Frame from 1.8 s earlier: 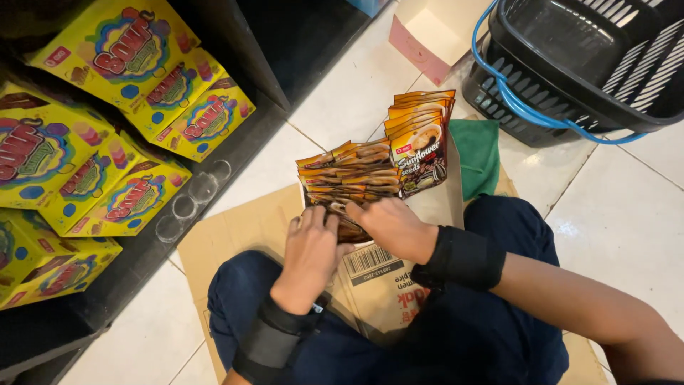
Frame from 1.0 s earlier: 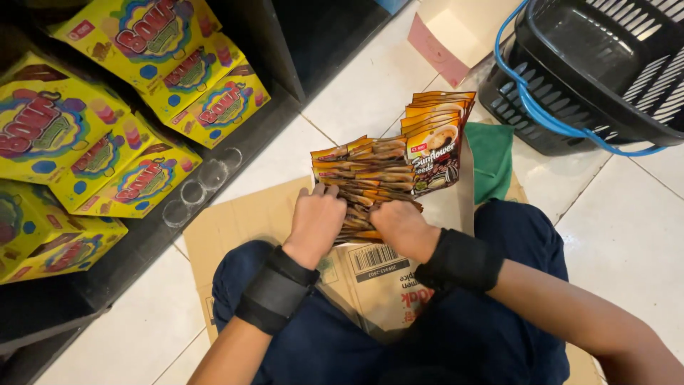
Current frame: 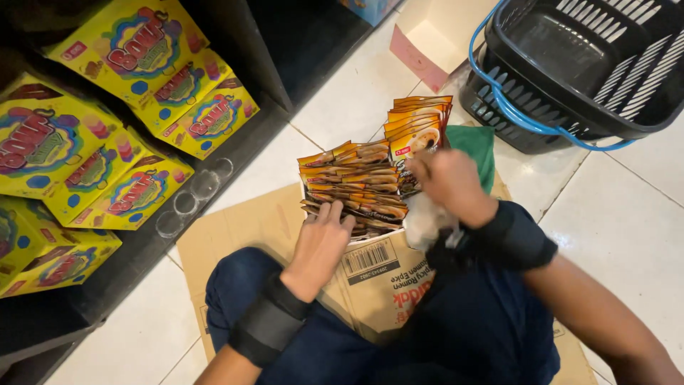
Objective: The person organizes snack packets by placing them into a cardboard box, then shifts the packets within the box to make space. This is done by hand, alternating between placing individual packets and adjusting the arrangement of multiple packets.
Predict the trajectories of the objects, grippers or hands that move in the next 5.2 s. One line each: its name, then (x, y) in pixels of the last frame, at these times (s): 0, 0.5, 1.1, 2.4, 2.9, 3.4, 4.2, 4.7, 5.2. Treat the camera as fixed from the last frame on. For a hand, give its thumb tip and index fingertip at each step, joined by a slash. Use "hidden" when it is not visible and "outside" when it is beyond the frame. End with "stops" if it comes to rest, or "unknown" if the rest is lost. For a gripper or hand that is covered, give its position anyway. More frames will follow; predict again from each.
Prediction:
sunflower seed packet: (415, 156) (419, 150) (365, 210) (364, 217) (370, 222) (368, 231) hidden hidden hidden
sunflower seed packet: hidden hidden (422, 154) (422, 154) (422, 154) (422, 154) (415, 154) (420, 168) (435, 183)
left hand: (338, 234)/(342, 226) (338, 246)/(341, 238) (342, 252)/(341, 246) (346, 214)/(343, 213) (353, 236)/(361, 224) (359, 241)/(347, 243) (337, 228)/(349, 215) (348, 211)/(347, 210) (332, 228)/(334, 225)
right hand: (413, 171)/(410, 171) (435, 171)/(428, 157) (420, 231)/(386, 210) (382, 234)/(380, 224) (375, 253)/(365, 228) (382, 241)/(383, 242) (414, 140)/(406, 123) (438, 168)/(424, 152) (467, 155)/(461, 143)

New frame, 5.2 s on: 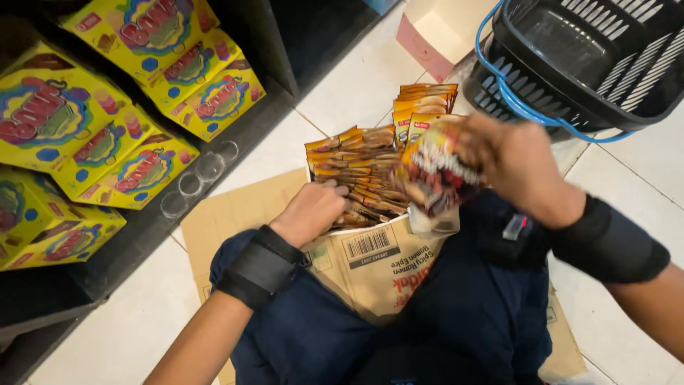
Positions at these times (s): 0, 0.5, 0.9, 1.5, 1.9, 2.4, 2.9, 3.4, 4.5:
sunflower seed packet: (436, 166) (401, 209) (371, 203) (345, 206) (359, 215) (359, 221) (364, 223) (369, 227) hidden
left hand: (335, 213)/(337, 211) (345, 200)/(342, 204) (340, 190)/(337, 187) (332, 193)/(327, 185) (334, 210)/(337, 208) (337, 225)/(342, 217) (346, 230)/(346, 227) (350, 239)/(351, 233) (340, 229)/(334, 208)
right hand: (467, 137)/(461, 127) (442, 205)/(423, 188) (421, 225)/(396, 202) (373, 218)/(352, 205) (368, 230)/(364, 206) (384, 224)/(374, 219) (384, 228)/(380, 228) (377, 250)/(373, 230) (435, 149)/(437, 117)

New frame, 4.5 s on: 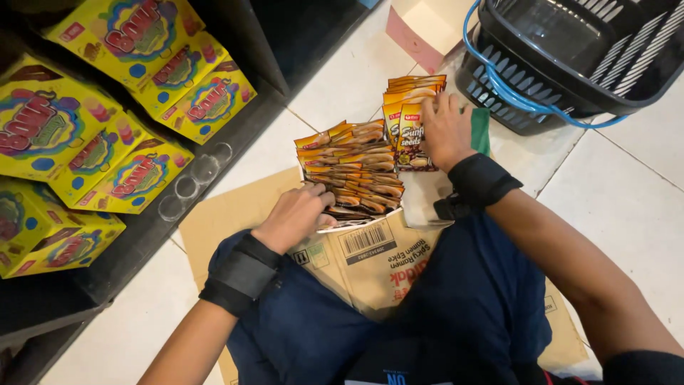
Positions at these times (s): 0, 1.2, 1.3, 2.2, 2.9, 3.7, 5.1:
sunflower seed packet: (417, 137) (388, 197) (362, 208) (361, 216) (361, 216) hidden hidden
sunflower seed packet: hidden (410, 130) (410, 130) (410, 130) (410, 130) (409, 128) (396, 212)
left hand: (334, 224)/(328, 204) (335, 225)/(342, 203) (334, 225)/(340, 205) (364, 241)/(350, 219) (344, 228)/(345, 225) (349, 212)/(352, 135) (354, 242)/(357, 227)
right hand: (427, 140)/(427, 107) (433, 194)/(409, 171) (402, 212)/(379, 191) (376, 235)/(367, 216) (381, 227)/(382, 227) (414, 112)/(408, 80) (431, 209)/(417, 195)

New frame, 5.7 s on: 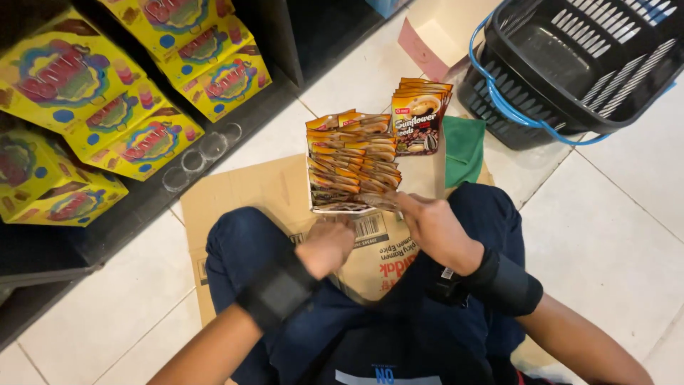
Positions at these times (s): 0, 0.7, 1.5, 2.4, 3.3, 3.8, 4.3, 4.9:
sunflower seed packet: (382, 200) (364, 202) (409, 199) (388, 212) (384, 203) (375, 201) (355, 203) (361, 208)
left hand: (338, 246)/(346, 228) (317, 210)/(322, 200) (334, 239)/(342, 229) (338, 246)/(347, 231) (337, 244)/(345, 229) (344, 241)/(344, 232) (329, 210)/(333, 199) (337, 217)/(339, 214)
right hand: (404, 213)/(387, 194) (391, 214)/(374, 195) (440, 204)/(434, 191) (434, 219)/(416, 205) (426, 210)/(405, 194) (408, 209)/(390, 194) (368, 205)/(360, 200) (394, 222)/(383, 215)

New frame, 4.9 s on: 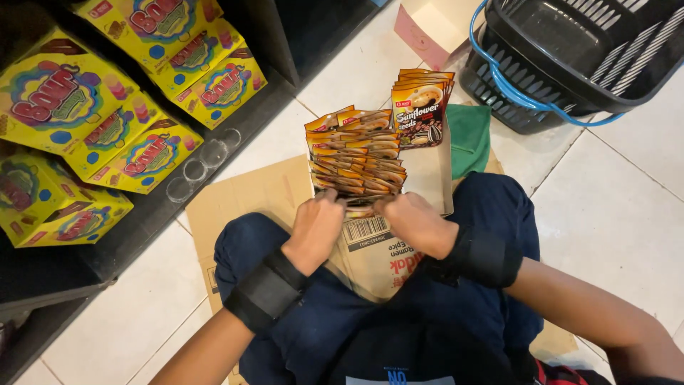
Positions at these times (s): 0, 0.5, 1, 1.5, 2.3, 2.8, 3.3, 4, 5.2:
sunflower seed packet: (360, 204) (363, 217) (362, 219) (364, 214) (367, 213) (366, 199) hidden hidden hidden
left hand: (335, 215)/(338, 212) (347, 235)/(354, 225) (346, 250)/(354, 216) (344, 246)/(354, 213) (347, 229)/(350, 223) (345, 206)/(346, 211) (344, 206)/(344, 210) (336, 204)/(338, 206) (349, 235)/(353, 212)
right hand: (395, 217)/(383, 210) (369, 239)/(370, 223) (392, 254)/(356, 213) (394, 255)/(358, 208) (380, 223)/(383, 215) (388, 211)/(390, 208) (364, 234)/(358, 222) (369, 232)/(364, 210) (418, 108)/(415, 102)

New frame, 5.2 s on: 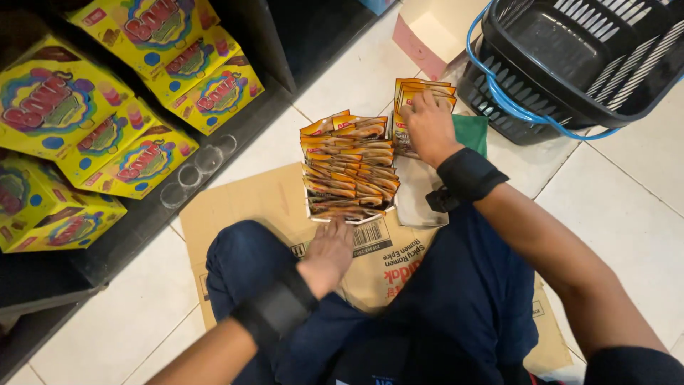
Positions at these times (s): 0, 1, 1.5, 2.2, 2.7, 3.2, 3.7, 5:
sunflower seed packet: (419, 126) (373, 201) (345, 214) (354, 220) (345, 224) (334, 225) (342, 225) hidden
left hand: (342, 249)/(346, 225) (316, 230)/(316, 227) (326, 260)/(336, 249) (345, 253)/(353, 232) (349, 252)/(351, 250) (345, 256)/(352, 242) (350, 257)/(356, 248) (333, 224)/(336, 216)
right hand: (412, 122)/(409, 116) (384, 207)/(375, 197) (380, 218)/(350, 201) (373, 228)/(360, 216) (356, 227)/(352, 221) (332, 217)/(336, 216) (346, 223)/(347, 217) (385, 232)/(390, 232)

